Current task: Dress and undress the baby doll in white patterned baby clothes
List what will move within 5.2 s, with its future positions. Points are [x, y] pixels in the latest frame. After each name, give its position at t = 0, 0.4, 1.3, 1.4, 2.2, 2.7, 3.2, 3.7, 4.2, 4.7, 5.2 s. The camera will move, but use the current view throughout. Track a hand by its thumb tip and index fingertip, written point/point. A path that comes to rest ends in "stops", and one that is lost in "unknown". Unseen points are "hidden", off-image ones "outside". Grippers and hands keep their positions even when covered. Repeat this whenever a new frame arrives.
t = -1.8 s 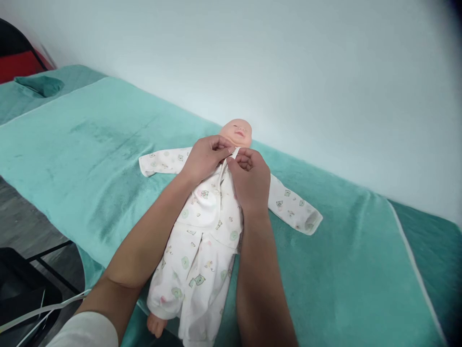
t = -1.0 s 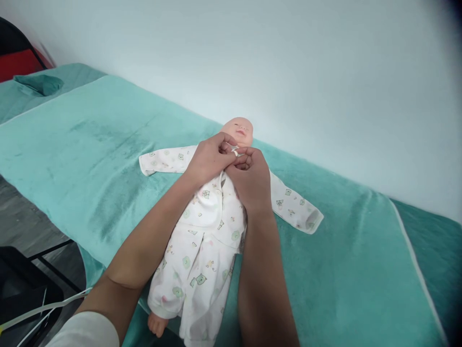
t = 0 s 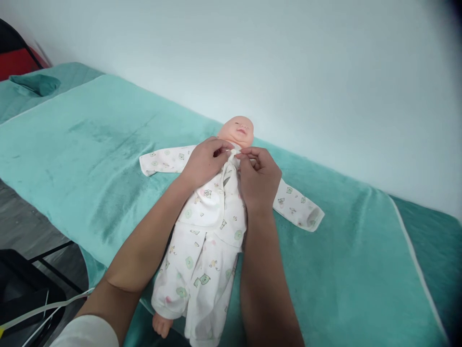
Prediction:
left hand: [227, 153]/[235, 151] [226, 152]/[235, 150] [226, 169]/[228, 169] [228, 170]/[228, 170] [232, 167]/[226, 171] [234, 170]/[226, 174] [223, 173]/[223, 174] [220, 172]/[222, 172] [223, 173]/[225, 174] [226, 171]/[226, 173] [224, 174]/[226, 174]
right hand: [244, 158]/[240, 154] [234, 162]/[234, 148] [226, 173]/[236, 179] [230, 171]/[237, 176] [229, 173]/[235, 166] [221, 179]/[232, 169] [227, 171]/[229, 169] [233, 168]/[233, 168] [231, 182]/[233, 177] [225, 180]/[232, 177] [224, 181]/[232, 177]

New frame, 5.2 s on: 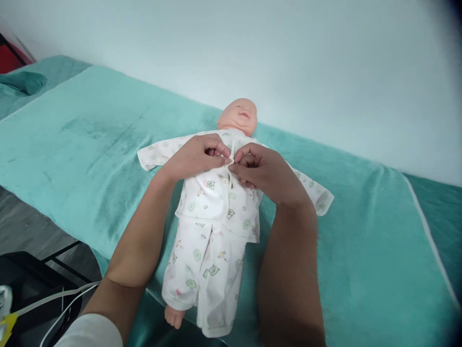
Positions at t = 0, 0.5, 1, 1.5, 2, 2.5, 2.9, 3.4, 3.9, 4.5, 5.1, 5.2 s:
left hand: [227, 162]/[229, 162] [223, 162]/[226, 163] [228, 175]/[222, 178] [228, 185]/[226, 185] [229, 183]/[227, 184] [234, 183]/[228, 181] [233, 185]/[232, 186] [233, 187]/[234, 183] [233, 189]/[237, 183] [234, 190]/[231, 189] [228, 195]/[228, 190] [231, 173]/[233, 174]
right hand: [228, 170]/[236, 165] [234, 164]/[246, 161] [229, 176]/[249, 192] [233, 196]/[236, 193] [230, 191]/[233, 192] [245, 179]/[248, 192] [238, 180]/[239, 195] [240, 183]/[239, 192] [228, 196]/[237, 188] [227, 195]/[237, 188] [247, 180]/[253, 186] [261, 176]/[260, 186]

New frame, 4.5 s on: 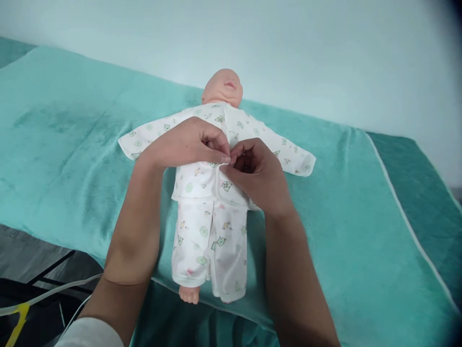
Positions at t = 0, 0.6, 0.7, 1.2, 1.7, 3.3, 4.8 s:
left hand: [230, 160]/[227, 160] [225, 166]/[225, 162] [225, 143]/[227, 145] [223, 113]/[238, 106] [227, 116]/[234, 115] [136, 150]/[131, 135] [126, 175]/[129, 164]
right hand: [224, 168]/[233, 159] [243, 146]/[248, 154] [257, 139]/[256, 152] [247, 145]/[229, 146] [251, 144]/[234, 159] unknown

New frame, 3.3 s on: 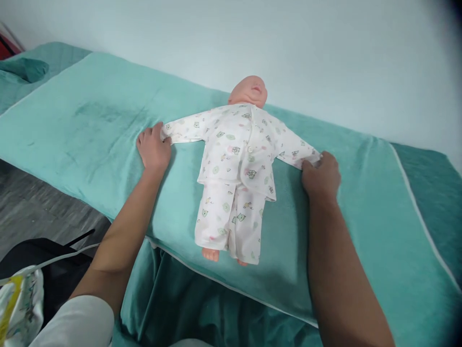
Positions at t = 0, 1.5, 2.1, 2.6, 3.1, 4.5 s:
left hand: [168, 139]/[165, 125] [161, 157]/[163, 149] [190, 269]/[191, 253] [209, 249]/[205, 226] [203, 248]/[207, 228] [225, 173]/[221, 151]

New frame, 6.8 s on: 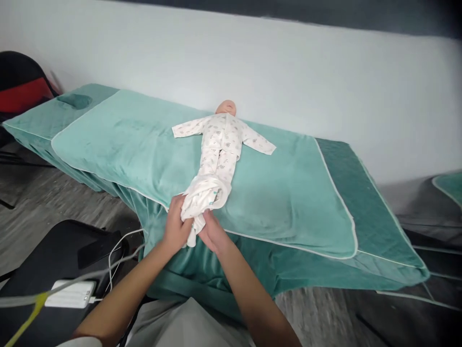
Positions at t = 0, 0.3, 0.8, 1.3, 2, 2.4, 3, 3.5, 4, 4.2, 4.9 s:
white baby garment with teal prints: [204, 200] [206, 189] [285, 174] [293, 173] stops
left hand: [190, 212]/[190, 196] [199, 216]/[201, 197] [200, 271]/[205, 270] unknown
right hand: [201, 206]/[191, 198] [202, 194]/[198, 188] [277, 172]/[291, 161] [265, 193]/[272, 182] [237, 118]/[235, 113] [232, 118]/[230, 115] [234, 115]/[234, 116] [237, 112]/[238, 114] [242, 111]/[244, 114] [240, 111]/[241, 115] [228, 128]/[230, 121]

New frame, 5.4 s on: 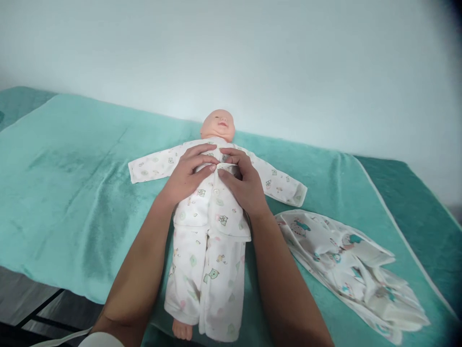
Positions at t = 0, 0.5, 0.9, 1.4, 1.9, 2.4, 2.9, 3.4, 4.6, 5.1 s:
baby doll: [212, 212] [212, 212] [212, 212] [212, 212] [212, 212] [212, 212] [212, 212] [212, 212] [212, 212] [224, 209]
white patterned baby shirt: [214, 188] [214, 188] [214, 188] [214, 188] [214, 187] [214, 187] [212, 178] [213, 176] [201, 177] [193, 185]
left hand: [215, 166]/[221, 166] [217, 167]/[220, 166] [219, 170]/[227, 166] [221, 186]/[216, 191] [219, 186]/[216, 189] [222, 185]/[214, 190] [172, 156]/[162, 158] [174, 154]/[180, 144] [166, 158]/[174, 151] [162, 162]/[171, 156]
right hand: [220, 171]/[226, 167] [222, 168]/[224, 167] [239, 160]/[243, 160] [237, 163]/[241, 162] [224, 172]/[221, 173] [224, 172]/[223, 173] [248, 156]/[244, 158] [242, 162]/[237, 153] [176, 167]/[179, 160] [196, 149]/[201, 149]

